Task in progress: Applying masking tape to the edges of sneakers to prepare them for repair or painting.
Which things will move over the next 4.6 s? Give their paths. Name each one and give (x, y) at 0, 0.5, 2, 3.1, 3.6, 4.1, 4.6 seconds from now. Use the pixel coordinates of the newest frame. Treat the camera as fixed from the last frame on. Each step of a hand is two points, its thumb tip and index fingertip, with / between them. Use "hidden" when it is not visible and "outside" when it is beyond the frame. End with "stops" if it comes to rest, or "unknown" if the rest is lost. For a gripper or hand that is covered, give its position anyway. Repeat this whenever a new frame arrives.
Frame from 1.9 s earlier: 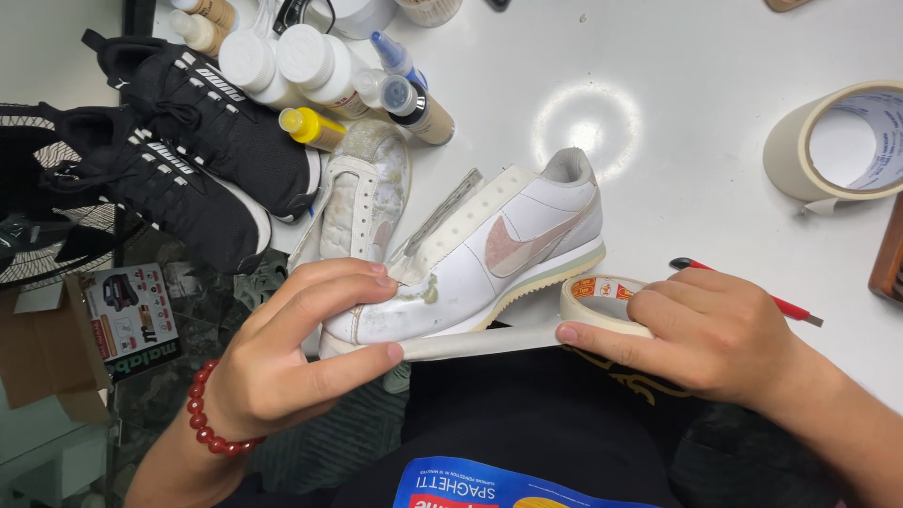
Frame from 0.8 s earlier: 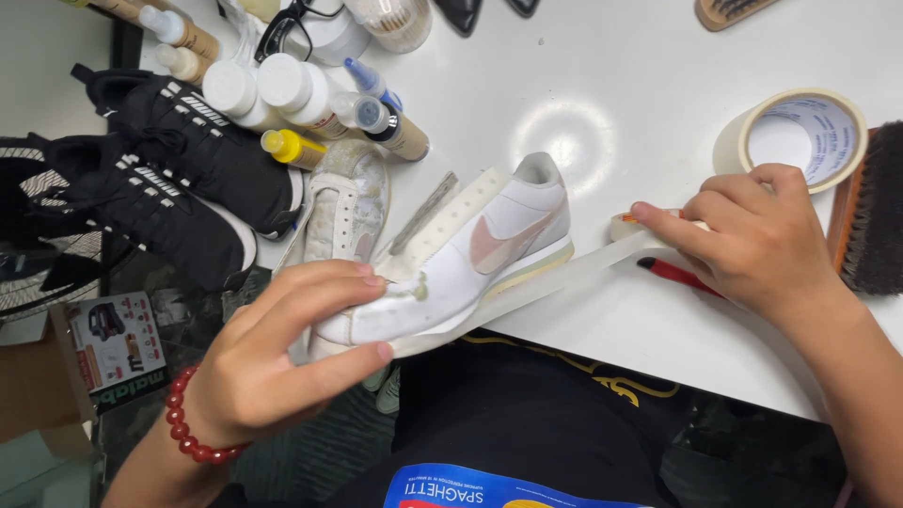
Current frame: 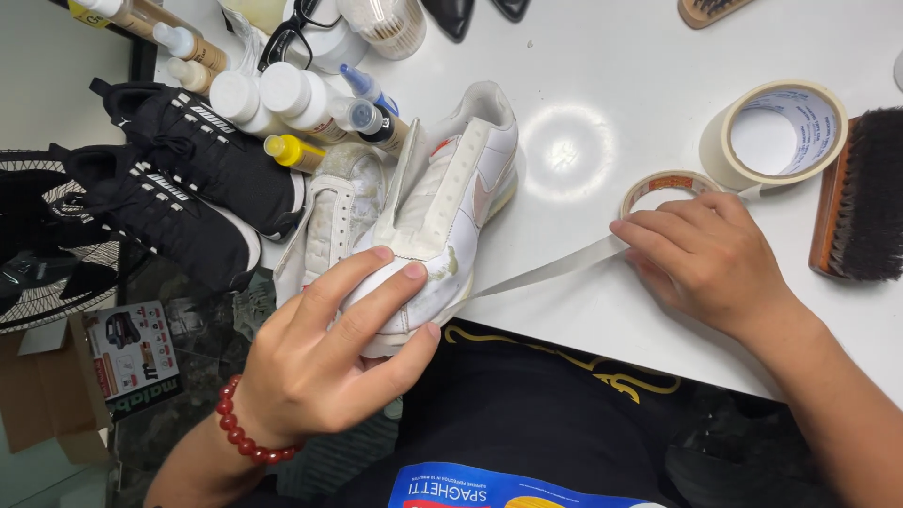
white sneaker with pink swoosh: (444, 219) (471, 235) (462, 222) (476, 212) (478, 212) (489, 221) (485, 219)
thin masking tape roll: (669, 212) (608, 232) stops
left hand: (418, 332)/(429, 323) (444, 350)/(446, 345) (433, 346)/(446, 337) (429, 329)/(431, 316) (419, 323)/(429, 320) (402, 335)/(425, 329) (418, 343)/(433, 322)
right hand: (633, 255)/(619, 228) (481, 365)/(503, 297) (524, 316)/(520, 304) (511, 341)/(518, 317) (509, 332)/(519, 313) (516, 333)/(510, 310) (521, 327)/(504, 300)

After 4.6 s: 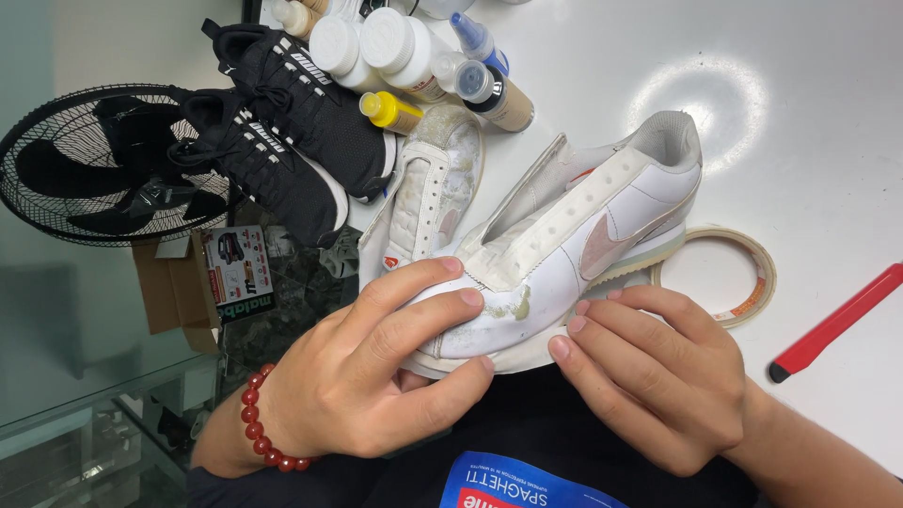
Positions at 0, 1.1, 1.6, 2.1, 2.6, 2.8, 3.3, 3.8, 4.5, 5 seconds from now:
left hand: (463, 371)/(482, 358) (462, 346)/(473, 326) (467, 343)/(481, 323) (445, 343)/(477, 323) (431, 332)/(477, 332) (435, 339)/(473, 329) (451, 351)/(476, 332) (461, 360)/(484, 350) (464, 357)/(480, 346) (471, 354)/(493, 348)
right hand: (581, 365)/(566, 335) (563, 344)/(569, 329) (563, 340)/(563, 322) (572, 336)/(566, 325) (575, 337)/(567, 324) (568, 332)/(563, 323) (570, 337)/(566, 323) (589, 353)/(582, 340) (571, 346)/(562, 328) (566, 342)/(556, 323)

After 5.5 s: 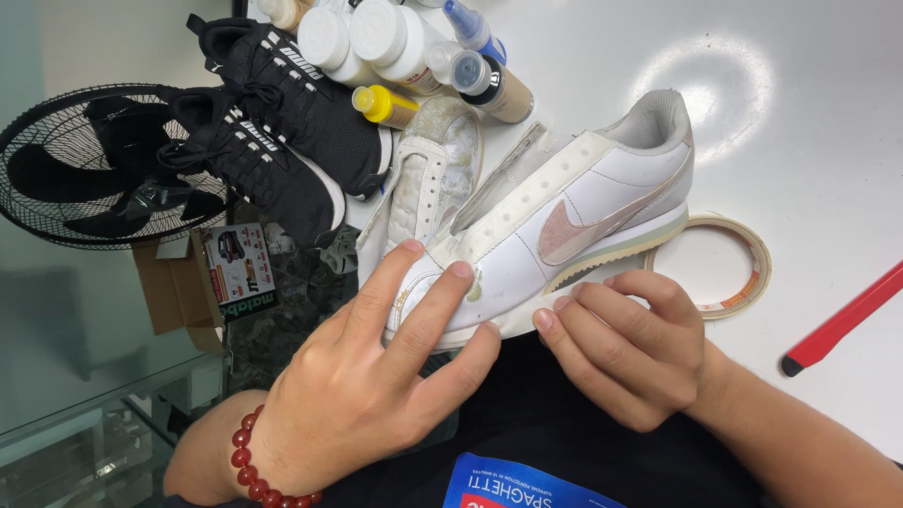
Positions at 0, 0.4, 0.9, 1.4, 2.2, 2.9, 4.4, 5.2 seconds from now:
white sneaker with pink swoosh: (543, 226) (543, 219) (541, 215) (524, 269) (553, 254) (557, 251) (554, 250) (550, 250)
left hand: (458, 352)/(484, 325) (450, 342)/(481, 315) (440, 343)/(473, 313) (412, 395)/(450, 362) (471, 348)/(489, 330) (472, 341)/(487, 324) (470, 342)/(485, 336) (461, 340)/(480, 334)
right hand: (554, 327)/(547, 309) (552, 325)/(538, 302) (552, 320)/(541, 296) (552, 359)/(534, 336) (563, 353)/(555, 327) (563, 341)/(561, 329) (562, 336)/(556, 330) (564, 349)/(562, 339)

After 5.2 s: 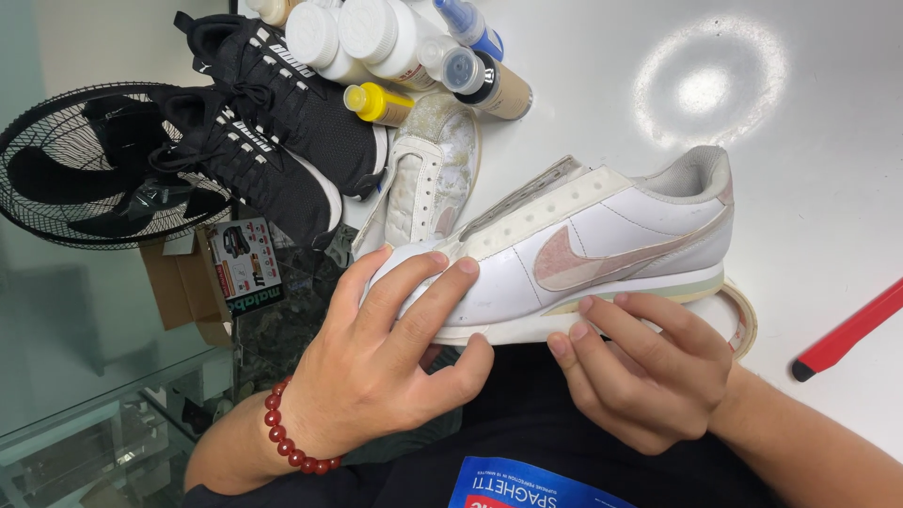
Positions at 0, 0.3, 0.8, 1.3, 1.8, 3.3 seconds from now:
red utility knife: (851, 329) (851, 329) (851, 329) (851, 329) (851, 329) (671, 438)
left hand: (460, 340)/(479, 334) (459, 340)/(481, 328) (453, 340)/(489, 328) (473, 348)/(491, 339) (482, 360)/(503, 338) (465, 350)/(489, 347)
right hand: (565, 348)/(563, 338) (558, 341)/(551, 329) (559, 346)/(567, 326) (528, 357)/(549, 310) (538, 342)/(553, 318) (621, 383)/(616, 343)

